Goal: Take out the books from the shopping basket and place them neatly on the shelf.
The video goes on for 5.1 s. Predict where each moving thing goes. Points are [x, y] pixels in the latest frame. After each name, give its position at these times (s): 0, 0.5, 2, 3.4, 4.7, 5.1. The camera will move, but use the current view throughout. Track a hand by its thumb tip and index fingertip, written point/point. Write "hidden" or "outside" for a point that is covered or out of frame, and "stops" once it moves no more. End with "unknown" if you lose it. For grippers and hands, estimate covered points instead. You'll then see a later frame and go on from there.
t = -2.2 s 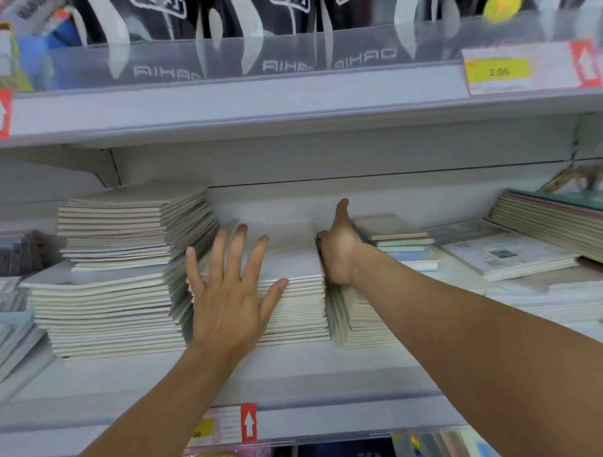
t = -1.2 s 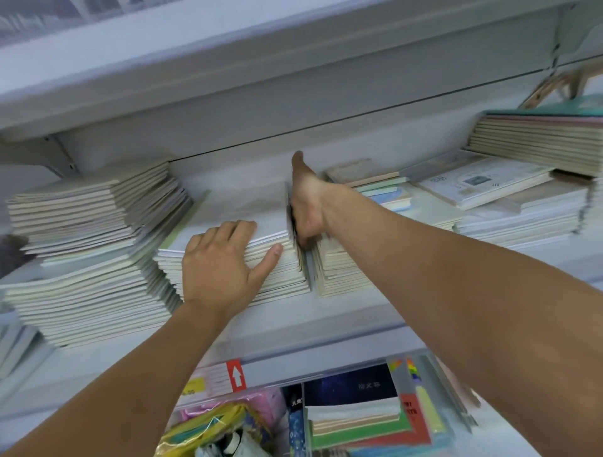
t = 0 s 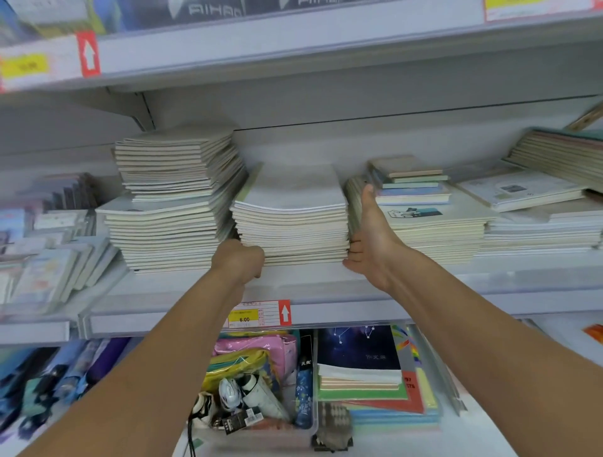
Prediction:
stack of large white notebooks with green spines: [291, 215] [294, 215] [247, 217] stops
left hand: [253, 267]/[253, 262] [255, 262]/[249, 253] [142, 275]/[137, 251] [106, 193]/[113, 200] [171, 196]/[136, 170] [150, 184]/[150, 171]
right hand: [365, 184]/[343, 221] [355, 181]/[344, 218] [209, 277]/[230, 231] [169, 228]/[211, 178] [191, 195]/[211, 185] [190, 183]/[203, 181]

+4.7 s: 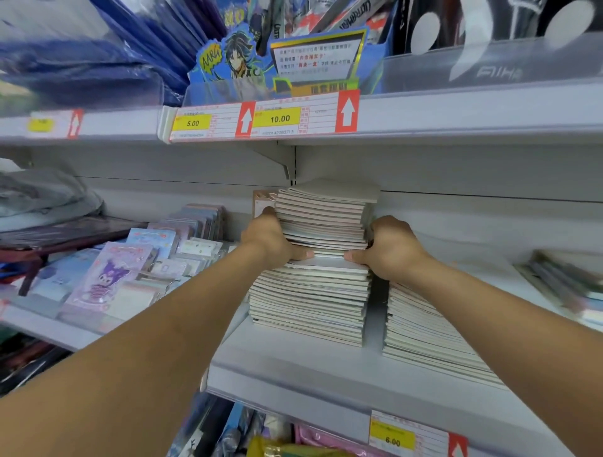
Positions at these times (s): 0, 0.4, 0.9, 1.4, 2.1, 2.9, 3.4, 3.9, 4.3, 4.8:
stack of small cream notebooks: [323, 221] [323, 221] [324, 218] [330, 220] [334, 221] [336, 221] [332, 218] [323, 218] [320, 217] [329, 218]
left hand: [316, 251]/[284, 217] [302, 235]/[300, 222] [301, 229]/[288, 226] [284, 174]/[285, 187] [280, 176]/[278, 187] [286, 179]/[274, 174] [291, 180]/[277, 183] [316, 224]/[300, 217] [315, 240]/[299, 222] [321, 237]/[303, 220]
right hand: [340, 256]/[360, 248] [344, 243]/[361, 244] [337, 239]/[355, 244] [379, 169]/[359, 198] [390, 160]/[342, 197] [392, 155]/[371, 207] [388, 139]/[349, 166] [348, 238]/[352, 248] [347, 235]/[356, 241] [354, 237]/[360, 237]

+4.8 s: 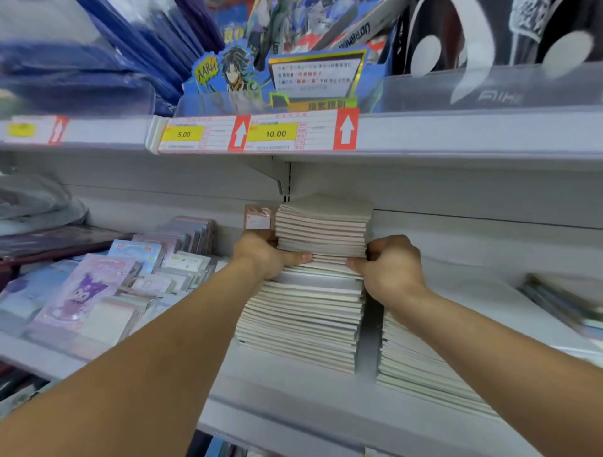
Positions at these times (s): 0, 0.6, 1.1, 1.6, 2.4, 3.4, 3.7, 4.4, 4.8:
left hand: [314, 256]/[296, 237] [303, 261]/[293, 244] [308, 256]/[296, 241] [308, 260]/[294, 243] [305, 252]/[291, 243] [295, 257]/[289, 242] [302, 254]/[289, 242] [304, 257]/[287, 249] [308, 262]/[288, 249]
right hand: [348, 257]/[354, 257] [349, 274]/[352, 260] [348, 269]/[351, 252] [351, 262]/[354, 254] [354, 250]/[360, 252] [352, 259]/[365, 254] [356, 256]/[370, 253] [356, 268]/[369, 258] [355, 271]/[360, 265]

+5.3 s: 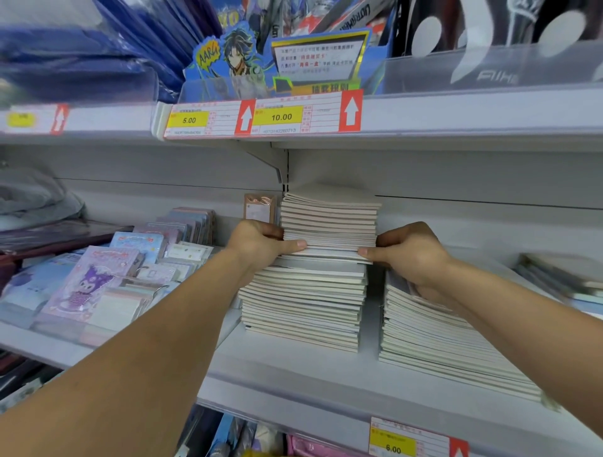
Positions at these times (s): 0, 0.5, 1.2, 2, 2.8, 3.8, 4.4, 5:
stack of small cream notebooks: [330, 225] [331, 225] [332, 223] [326, 225] [324, 226] [318, 224] stops
left hand: [308, 242]/[286, 235] [312, 238]/[288, 233] [307, 254]/[290, 239] [304, 248]/[287, 240] [301, 252]/[283, 243] [297, 251]/[276, 245] [296, 235]/[272, 240] [294, 253]/[275, 241]
right hand: [358, 251]/[364, 251] [355, 243]/[365, 249] [354, 259]/[364, 254] [352, 249]/[359, 253] [343, 243]/[364, 259] [343, 252]/[366, 262] [335, 253]/[356, 256] [331, 256]/[360, 246]

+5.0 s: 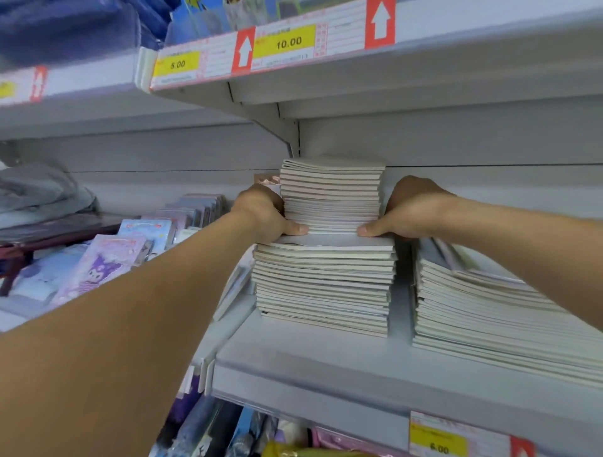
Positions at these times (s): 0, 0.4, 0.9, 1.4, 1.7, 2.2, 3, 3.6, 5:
left hand: [310, 230]/[288, 220] [304, 226]/[290, 202] [299, 225]/[285, 212] [291, 112]/[287, 170] [264, 134]/[285, 179] [250, 129]/[313, 177] [275, 131]/[326, 181] [266, 133]/[320, 173] [243, 135]/[301, 190]
right hand: [353, 231]/[386, 219] [357, 229]/[386, 230] [365, 223]/[372, 226] [421, 143]/[387, 185] [421, 125]/[367, 181] [421, 121]/[359, 181] [405, 126]/[353, 168] [415, 127]/[360, 157] [447, 137]/[380, 208]

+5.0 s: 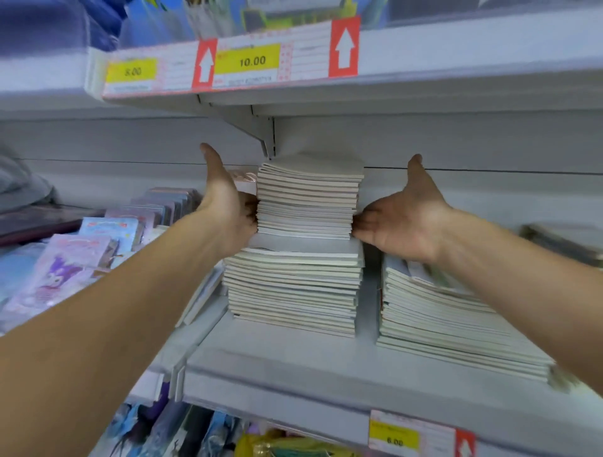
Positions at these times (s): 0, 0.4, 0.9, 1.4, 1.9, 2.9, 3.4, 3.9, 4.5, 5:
left hand: [212, 137]/[274, 192] [220, 146]/[277, 201] [215, 135]/[244, 186] [198, 132]/[271, 177] [223, 126]/[289, 185] [236, 143]/[254, 155] [230, 143]/[239, 162] [229, 143]/[232, 170] [252, 156]/[236, 147] [246, 155]/[232, 151]
right hand: [414, 148]/[351, 212] [367, 136]/[329, 199] [418, 139]/[373, 216] [380, 134]/[339, 186] [385, 130]/[333, 184] [389, 130]/[340, 163] [396, 130]/[343, 168] [385, 146]/[349, 173] [373, 135]/[323, 177] [391, 132]/[342, 158]

